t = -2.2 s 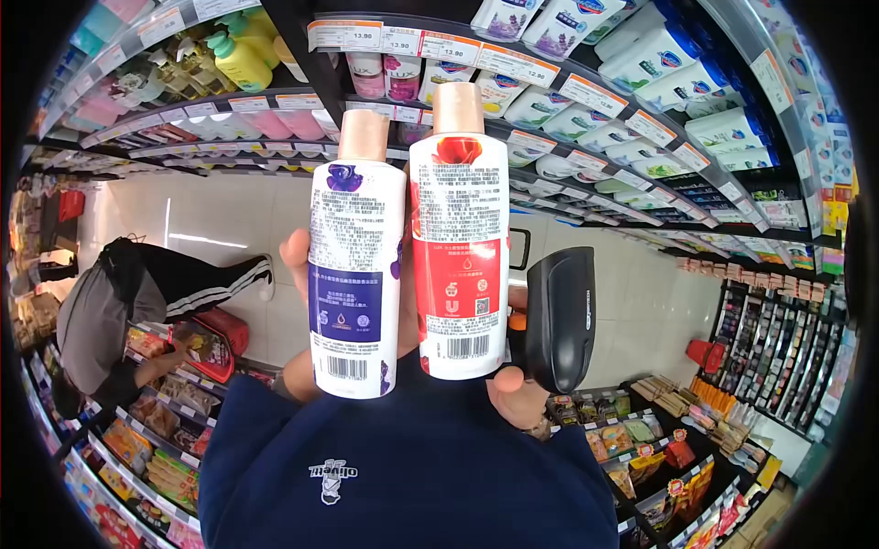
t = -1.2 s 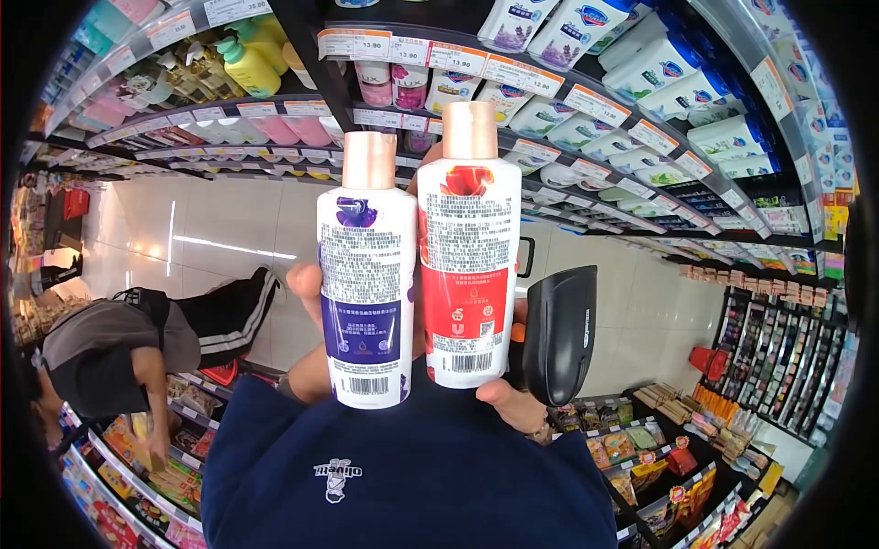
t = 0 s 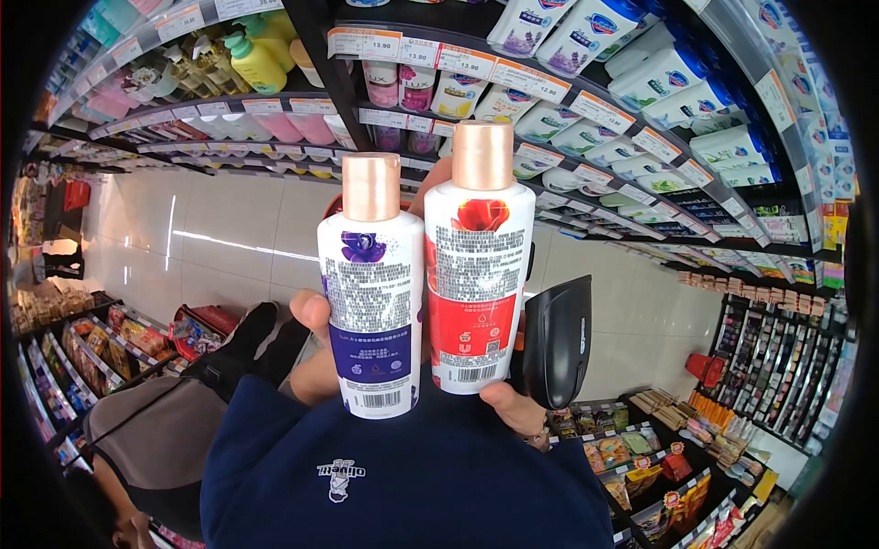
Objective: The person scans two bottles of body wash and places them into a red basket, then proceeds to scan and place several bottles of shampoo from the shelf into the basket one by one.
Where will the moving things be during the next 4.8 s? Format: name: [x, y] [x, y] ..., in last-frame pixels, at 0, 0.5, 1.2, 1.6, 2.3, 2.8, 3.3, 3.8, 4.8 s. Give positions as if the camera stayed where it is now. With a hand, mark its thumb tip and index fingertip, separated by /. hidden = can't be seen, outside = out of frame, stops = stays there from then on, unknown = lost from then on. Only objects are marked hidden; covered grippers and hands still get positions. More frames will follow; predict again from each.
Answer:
purple and white Lux body wash bottle: hidden hidden [395, 294] [409, 283] [413, 257] [423, 250] [422, 253] [426, 257] [456, 3]
red and white Lux body wash bottle: [478, 272] [480, 272] [495, 268] [498, 269] [469, 273] [492, 264] [502, 264] [518, 259] [581, 283]
black handheld barcode scanner: [558, 340] [558, 342] [566, 339] [571, 333] [550, 320] [559, 308] [570, 305] [576, 304] [619, 330]
right hand: [470, 391]/[501, 310] [472, 391]/[503, 312] [480, 381]/[509, 313] [506, 378]/[521, 309] [490, 366]/[511, 295] [502, 366]/[519, 283] [541, 363]/[515, 287] [556, 358]/[512, 295] [592, 383]/[555, 293]

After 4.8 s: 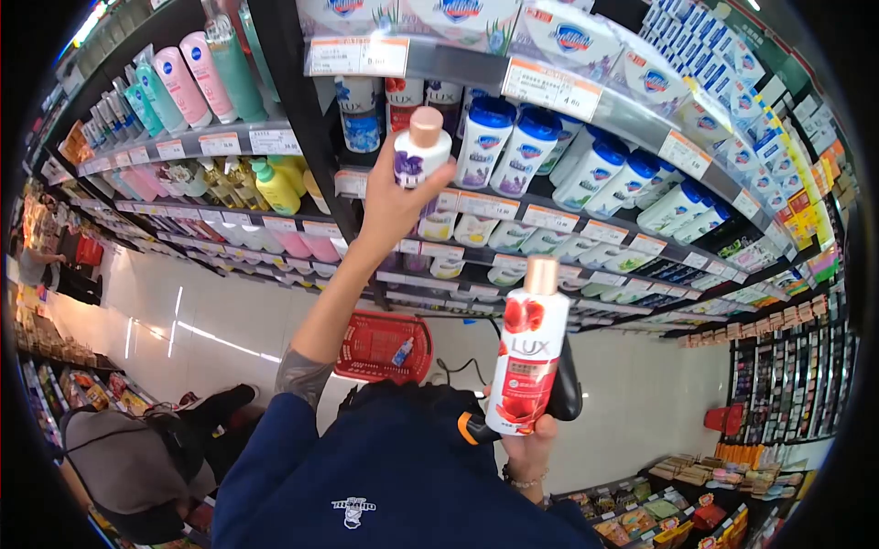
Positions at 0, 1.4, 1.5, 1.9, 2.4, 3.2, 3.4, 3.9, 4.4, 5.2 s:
purple and white Lux body wash bottle: [420, 162] [439, 135] stops
red and white Lux body wash bottle: [527, 354] [436, 312] [428, 303] [396, 328] [367, 330] [295, 352] [297, 346] [348, 387] [393, 358] [391, 349]
black handheld barcode scanner: [564, 384] [501, 357] [503, 350] [487, 349] [468, 353] [366, 402] [385, 370] [424, 417] [413, 428] [420, 422]
left hand: [451, 173]/[426, 143] [441, 315]/[443, 290] [444, 330]/[422, 275] [375, 303]/[406, 279] [345, 296]/[390, 283] [261, 334]/[298, 315] [270, 320]/[291, 322] [358, 391]/[341, 386] [399, 364]/[389, 355] [381, 361]/[377, 355]
right hand: [543, 425]/[513, 367] [472, 384]/[471, 346] [472, 376]/[469, 341] [458, 373]/[453, 348] [440, 379]/[438, 358] [363, 428]/[365, 420] [377, 392]/[386, 390] [416, 429]/[430, 429] [410, 440]/[421, 432] [420, 428]/[427, 420]

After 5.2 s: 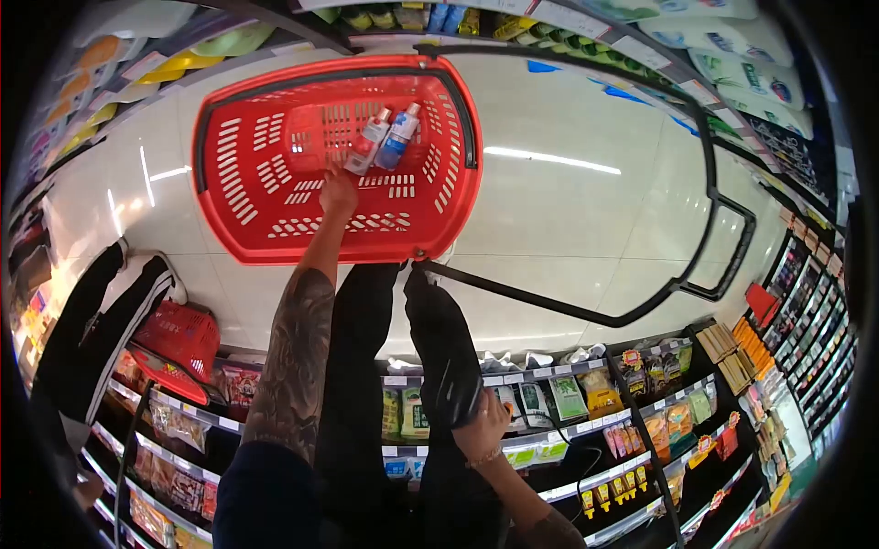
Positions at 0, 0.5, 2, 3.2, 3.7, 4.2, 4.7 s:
black handheld barcode scanner: [457, 391] [449, 473] hidden hidden hidden outside [450, 388]
left hand: [346, 178]/[335, 164] outside/[433, 524] unknown
right hand: [460, 406]/[476, 391] [453, 503]/[478, 471] unknown

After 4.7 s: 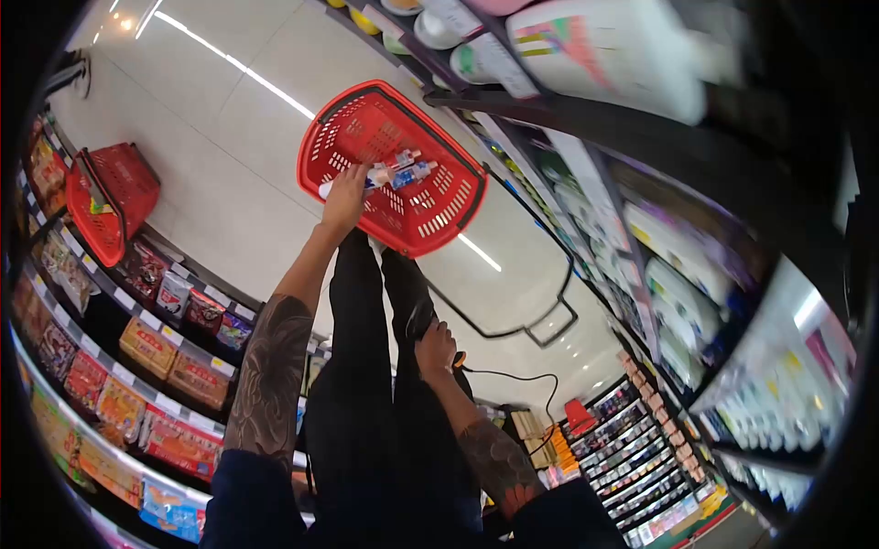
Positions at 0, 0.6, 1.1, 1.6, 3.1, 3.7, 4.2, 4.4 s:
purple and white Lux body wash bottle: [360, 180] [389, 155] stops
black handheld barcode scanner: [419, 320] [413, 294] [421, 325] [500, 384] outside outside outside outside
left hand: [367, 193]/[367, 167] [385, 163]/[384, 144] [414, 266]/[414, 249] [643, 503]/[671, 483] unknown
right hand: [418, 340]/[435, 320] [409, 297]/[421, 286] [422, 343]/[432, 320] [485, 412]/[502, 387] outside outside outside outside

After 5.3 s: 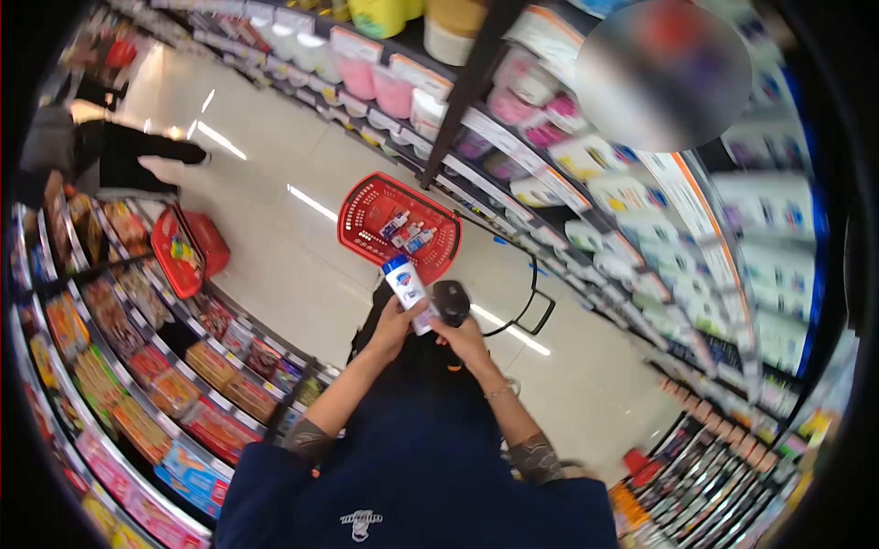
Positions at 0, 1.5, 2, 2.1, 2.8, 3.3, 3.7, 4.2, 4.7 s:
black handheld barcode scanner: [449, 302] [408, 296] [406, 314] [409, 313] [476, 311] [551, 345] [577, 366] [466, 476] [475, 418]
white lavender Safeguard bottle with blue cap: [409, 292] [395, 223] stops
white lavender Safeguard bottle with blue cap: [762, 206] [762, 206] [762, 206] [762, 206] [762, 206] [770, 190] [669, 361] [403, 365] [365, 344]
left hand: [424, 303]/[418, 295] [384, 235]/[387, 227] [384, 272]/[387, 267] [365, 279]/[369, 275] [667, 256]/[671, 214] [783, 246]/[787, 189] [688, 418]/[727, 322] [346, 373]/[472, 328] [354, 323]/[389, 303]
right hand: [431, 321]/[436, 321] [405, 301]/[413, 291] [405, 329]/[419, 316] [406, 329]/[423, 318] [461, 325]/[476, 319] [537, 355]/[542, 355] [553, 378]/[554, 373] [435, 504]/[449, 482] [414, 430]/[431, 402]

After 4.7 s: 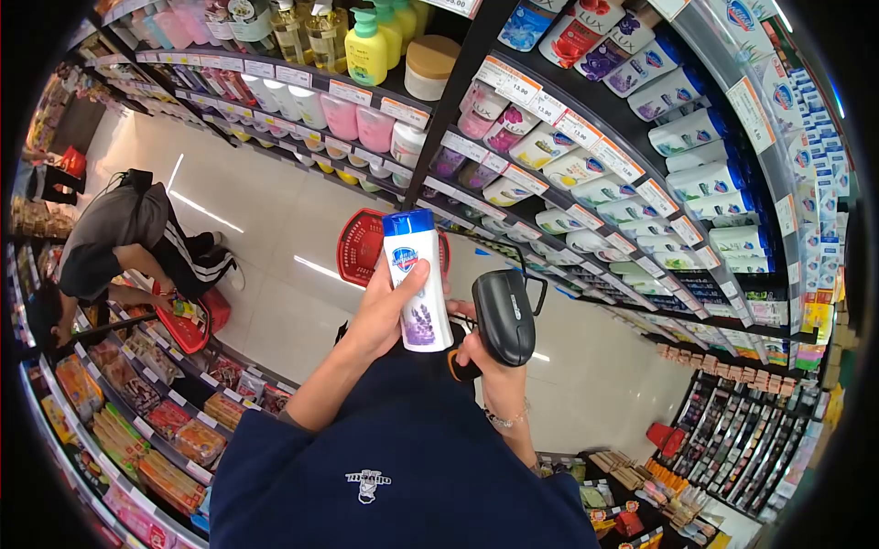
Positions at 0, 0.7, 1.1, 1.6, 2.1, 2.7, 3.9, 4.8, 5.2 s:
black handheld barcode scanner: [504, 316] [412, 303] [429, 331] [408, 318] [416, 308] [407, 313] [472, 328] [554, 341] [545, 341]
white lavender Safeguard bottle with blue cap: [418, 281] [384, 259] [336, 312] [382, 251] [370, 248] [374, 256] stops
left hand: [414, 256]/[430, 249] [394, 265]/[394, 260] [348, 314]/[327, 309] [382, 263]/[372, 251] [375, 254]/[365, 247] [384, 278]/[384, 275] [482, 265]/[487, 252] [713, 154]/[714, 128] [724, 212]/[721, 172]
right hand: [464, 336]/[471, 314] [410, 321]/[422, 296] [423, 345]/[439, 338] [413, 329]/[414, 314] [415, 315]/[420, 304] [412, 322]/[412, 309] [470, 337]/[473, 339] [546, 354]/[549, 350] [535, 352]/[541, 348]

